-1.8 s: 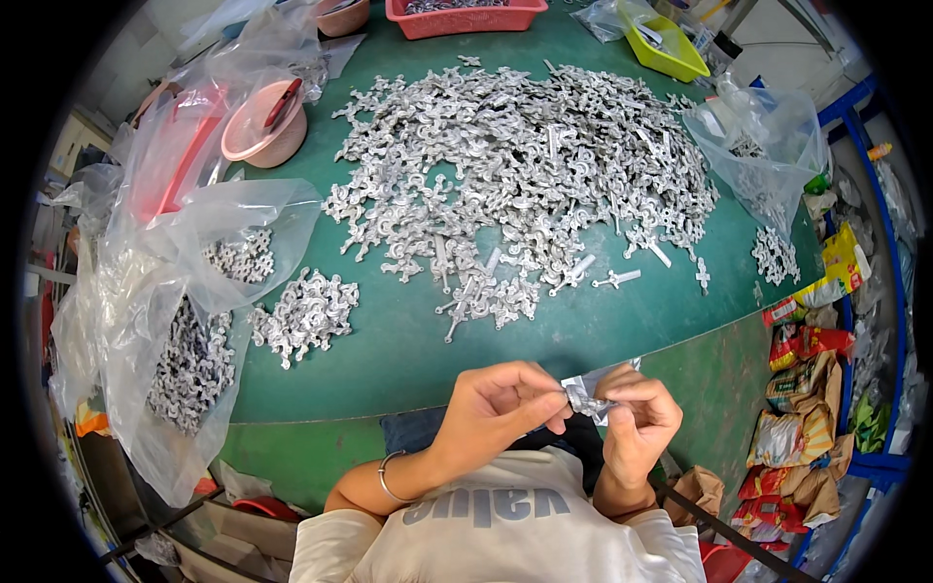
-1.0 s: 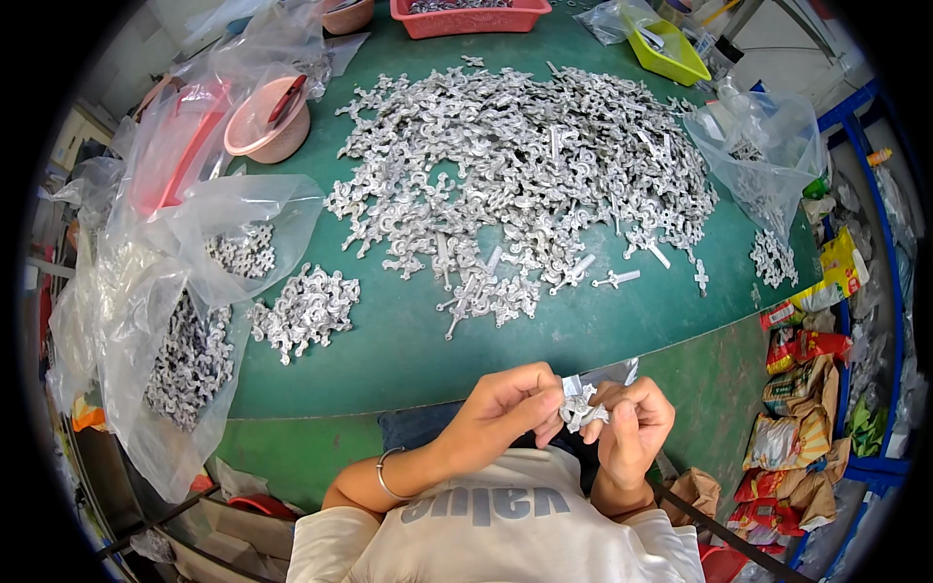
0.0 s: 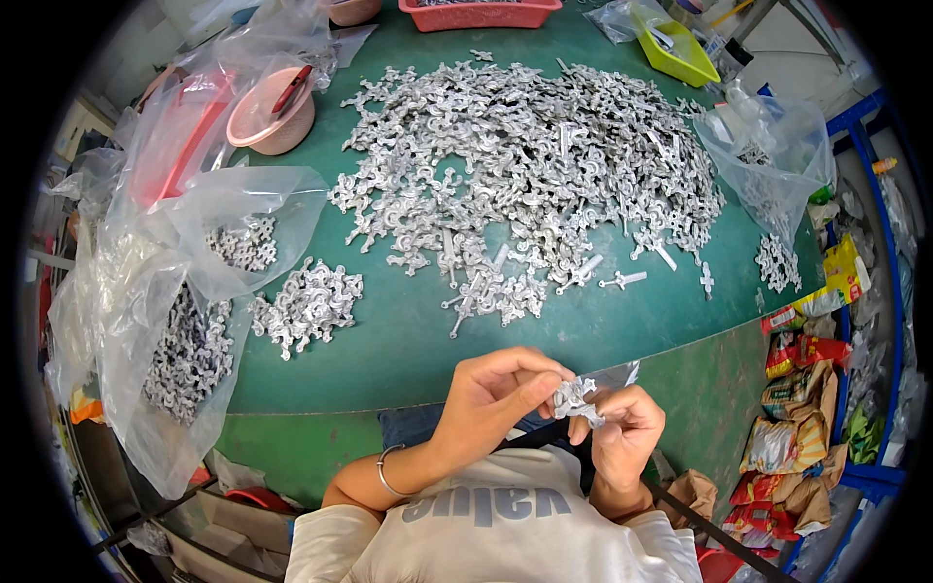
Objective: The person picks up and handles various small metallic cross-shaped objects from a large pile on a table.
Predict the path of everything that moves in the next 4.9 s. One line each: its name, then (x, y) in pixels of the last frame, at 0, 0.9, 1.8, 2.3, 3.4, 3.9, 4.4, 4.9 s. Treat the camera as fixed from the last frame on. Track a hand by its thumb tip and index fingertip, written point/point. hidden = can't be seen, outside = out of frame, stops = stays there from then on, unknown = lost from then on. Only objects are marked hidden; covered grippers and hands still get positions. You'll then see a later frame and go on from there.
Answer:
ornate silver cross pendant: (574, 401) (573, 393) (573, 398) (575, 410) (576, 422) (577, 419) (341, 307) hidden
left hand: (550, 379)/(566, 374) (547, 371)/(542, 388) (551, 361)/(546, 387) (563, 365)/(551, 396) (578, 375)/(567, 400) (576, 373)/(565, 398) (319, 288)/(324, 301) (418, 324)/(412, 305)
right hand: (598, 432)/(596, 415) (593, 407)/(591, 404) (593, 432)/(595, 413) (577, 459)/(593, 427) (558, 467)/(584, 436) (560, 470)/(584, 432) (623, 310)/(626, 288) (638, 286)/(643, 280)

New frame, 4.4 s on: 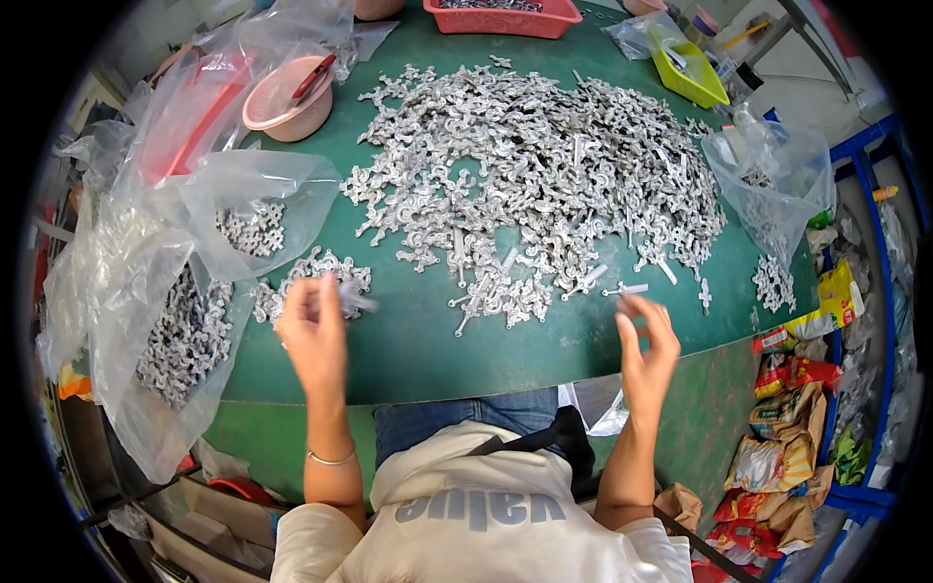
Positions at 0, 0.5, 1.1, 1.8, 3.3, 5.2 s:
silver sword-shaped cross: (625, 289) (626, 289) (644, 282) (580, 338) (562, 347) (542, 304)
silver sword-shaped cross: (469, 309) (469, 309) (458, 307) (499, 286) (593, 333) (541, 304)
silver sword-shaped cross: (586, 280) hidden hidden (586, 281) (590, 327) (542, 304)
silver sword-shaped cross: (506, 264) (506, 264) (506, 264) hidden (475, 288) (541, 304)
left hand: (328, 278)/(333, 291) (426, 321)/(421, 301) (450, 321)/(449, 304) (467, 306)/(471, 295) (453, 313)/(449, 301) (445, 279)/(434, 266)
right hand: (625, 319)/(629, 298) (639, 298)/(644, 291) (649, 290)/(653, 286) (598, 295)/(587, 272) (614, 290)/(606, 306) (562, 288)/(537, 278)

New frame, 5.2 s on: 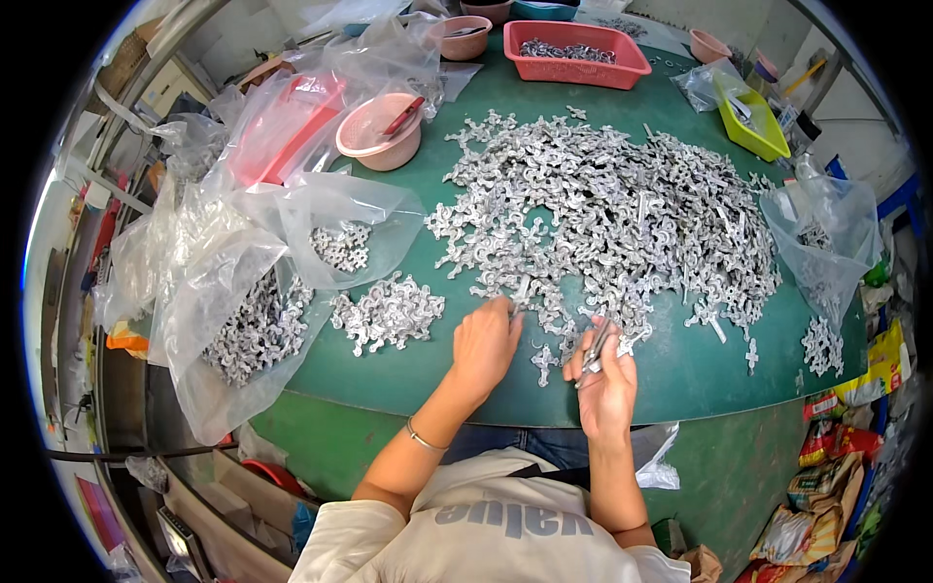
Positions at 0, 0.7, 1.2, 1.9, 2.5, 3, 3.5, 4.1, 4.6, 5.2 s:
silver sword-shaped cross: (595, 350) (664, 339) (823, 228) hidden hidden hidden hidden hidden hidden hidden
silver sword-shaped cross: (595, 350) (664, 339) (823, 228) hidden hidden hidden hidden hidden hidden hidden
silver sword-shaped cross: (595, 350) (664, 339) (823, 228) hidden hidden hidden hidden hidden hidden hidden
silver sword-shaped cross: (595, 350) (664, 339) (823, 228) hidden hidden hidden hidden hidden hidden hidden
ornate silver cross pendant: hidden hidden hidden hidden hidden (646, 334) (679, 338) (614, 391) (614, 406) (608, 401)
left hand: (513, 316)/(504, 303) (584, 379)/(593, 358) (530, 374)/(537, 360) (551, 380)/(570, 362) (591, 317)/(612, 276) (557, 358)/(578, 331) (556, 384)/(570, 351) (586, 403)/(598, 382) stops
right hand: (615, 337)/(595, 326) (656, 333)/(644, 335) (831, 217)/(827, 214) (679, 286)/(691, 258) (610, 336)/(615, 307) (654, 341)/(654, 330) (688, 331)/(688, 326) (641, 398)/(642, 384) (632, 421)/(639, 402) (636, 408)/(628, 405)

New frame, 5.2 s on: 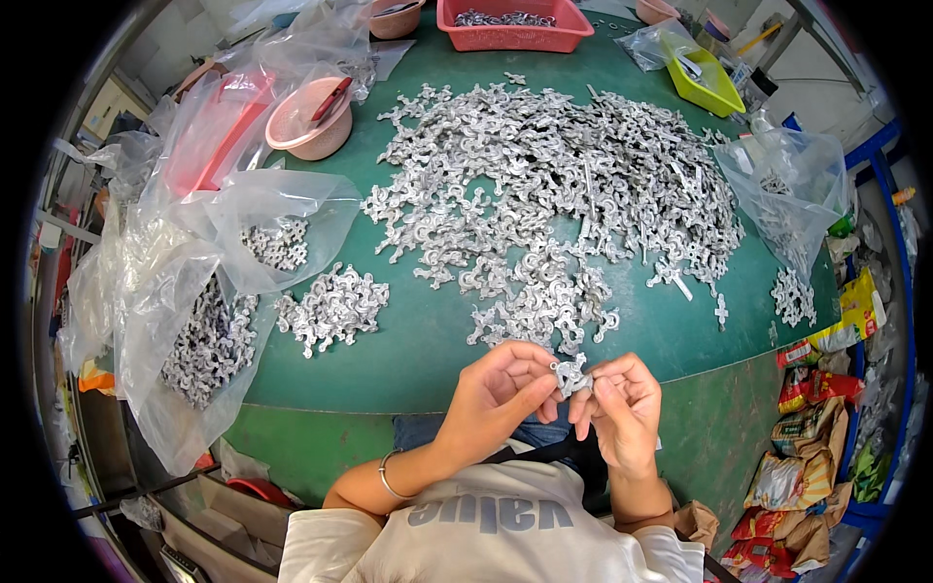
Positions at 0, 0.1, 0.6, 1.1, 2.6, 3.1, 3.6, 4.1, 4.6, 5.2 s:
ornate silver cross pendant: (571, 376) (570, 376) (572, 384) (574, 390) (544, 372) (556, 387) (565, 396) (569, 393) (556, 383) (552, 378)
left hand: (548, 379)/(556, 363) (548, 381)/(559, 361) (547, 385)/(563, 363) (546, 397)/(561, 374) (522, 376)/(531, 355) (535, 390)/(546, 367) (545, 398)/(556, 382) (549, 403)/(563, 382) (534, 370)/(557, 373) (538, 383)/(554, 361)
right hand: (604, 380)/(594, 377) (602, 381)/(594, 377) (593, 399)/(597, 382) (595, 406)/(590, 383) (563, 389)/(564, 365) (565, 402)/(567, 383) (586, 396)/(574, 391) (573, 402)/(566, 385) (576, 409)/(559, 382) (558, 408)/(558, 382)

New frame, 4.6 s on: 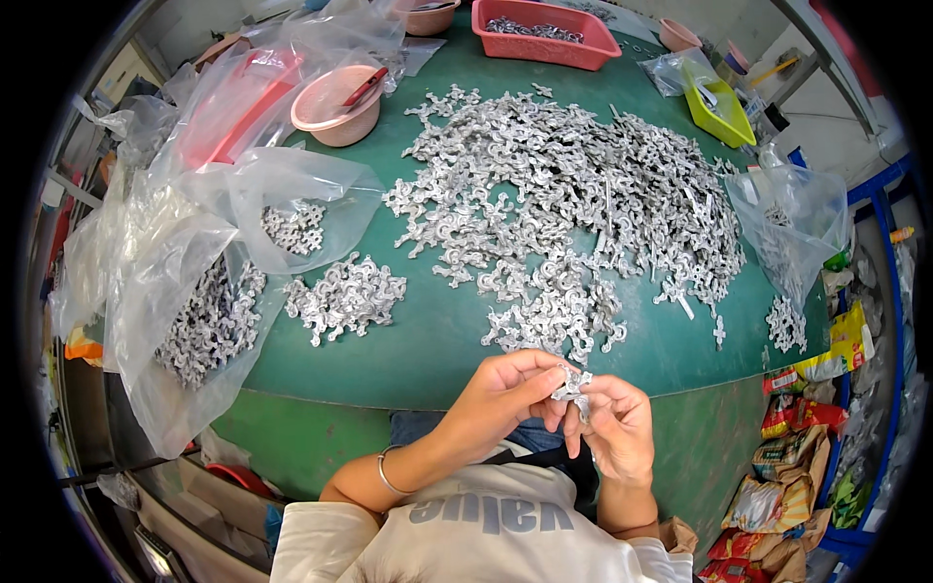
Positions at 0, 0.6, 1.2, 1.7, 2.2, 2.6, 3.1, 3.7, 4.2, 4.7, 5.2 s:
ornate silver cross pendant: (574, 386) (569, 381) (529, 364) (543, 371) (544, 385) (546, 390) (559, 389) (560, 382) (569, 389) (574, 392) (571, 403)
ornate silver cross pendant: hidden hidden (615, 304) (584, 359) (579, 380) (582, 385) (592, 363) (563, 381) (569, 387) (574, 391) (571, 403)
left hand: (555, 372)/(575, 377) (558, 385)/(573, 365) (522, 363)/(532, 350) (545, 367)/(556, 351) (552, 377)/(557, 367) (554, 384)/(560, 370) (551, 397)/(563, 349) (550, 401)/(563, 358) (553, 410)/(569, 361) (555, 411)/(570, 368) (548, 395)/(571, 377)
right hand: (592, 412)/(577, 385) (572, 411)/(573, 386) (624, 317)/(627, 311) (585, 371)/(587, 350) (586, 391)/(600, 367) (590, 397)/(596, 377) (605, 374)/(608, 359) (579, 402)/(569, 409) (594, 401)/(582, 415) (594, 406)/(592, 410) (583, 422)/(599, 401)

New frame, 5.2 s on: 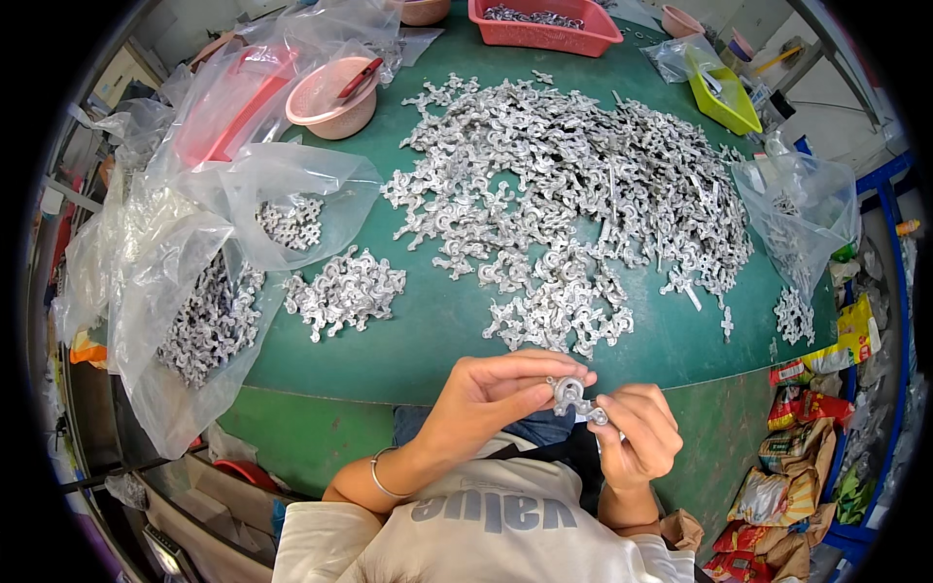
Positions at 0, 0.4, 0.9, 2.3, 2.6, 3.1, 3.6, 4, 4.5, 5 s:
right hand: (586, 419)/(603, 397) (584, 420)/(600, 401) (585, 423)/(600, 405) (614, 413)/(594, 413) (611, 416)/(593, 414) (613, 418)/(594, 414) (617, 413)/(599, 411) (597, 418)/(604, 400) (589, 428)/(604, 406) (589, 430)/(603, 410)

